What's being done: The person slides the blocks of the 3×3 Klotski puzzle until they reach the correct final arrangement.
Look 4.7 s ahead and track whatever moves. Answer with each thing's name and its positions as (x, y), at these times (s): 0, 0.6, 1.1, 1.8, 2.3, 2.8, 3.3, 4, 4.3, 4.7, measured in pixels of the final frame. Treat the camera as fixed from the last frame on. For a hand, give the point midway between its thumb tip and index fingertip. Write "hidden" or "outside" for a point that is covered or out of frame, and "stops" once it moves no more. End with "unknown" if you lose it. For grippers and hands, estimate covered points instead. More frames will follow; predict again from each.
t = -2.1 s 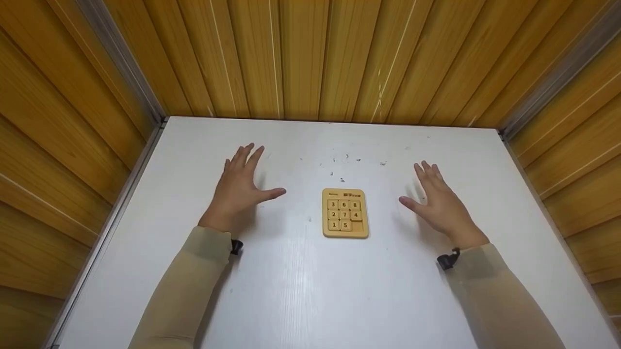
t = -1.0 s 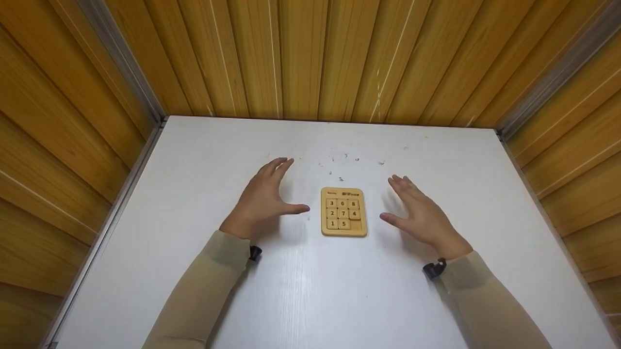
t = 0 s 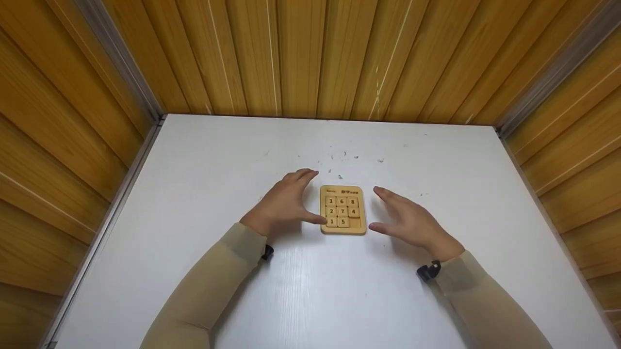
left hand: (327, 199) (333, 205) (335, 209) stops
right hand: (377, 209) (371, 217) (368, 223) (362, 229) (362, 232) (362, 234) (363, 237) (364, 241) stops

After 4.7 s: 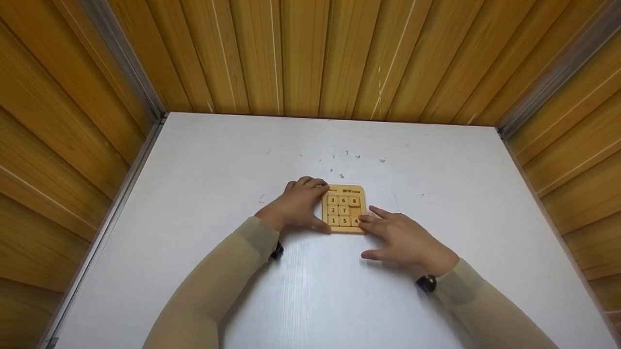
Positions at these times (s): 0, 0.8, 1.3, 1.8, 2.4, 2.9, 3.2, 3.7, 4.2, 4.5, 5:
right hand: (366, 243) (363, 235) (356, 230) (352, 231) (356, 230) (359, 230) (362, 230) (363, 230) (363, 230) (359, 234) (354, 241)

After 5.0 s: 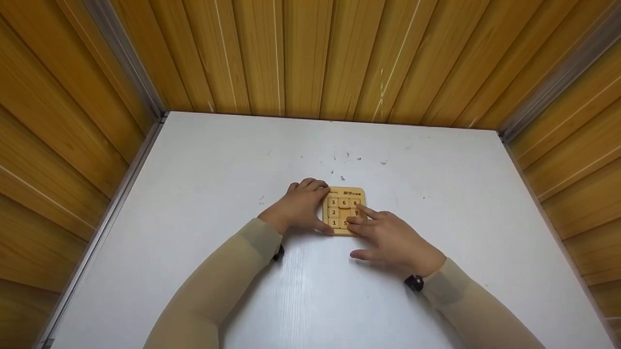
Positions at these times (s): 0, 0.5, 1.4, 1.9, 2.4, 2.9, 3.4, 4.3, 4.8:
right hand: (354, 244) (356, 243) (355, 238) (354, 235) (354, 233) (356, 233) (364, 242) stops

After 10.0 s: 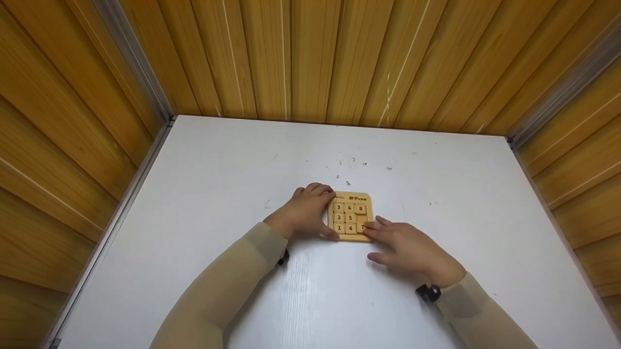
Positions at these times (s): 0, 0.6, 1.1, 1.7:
right hand: (372, 246) (371, 247) (372, 243) (376, 229)

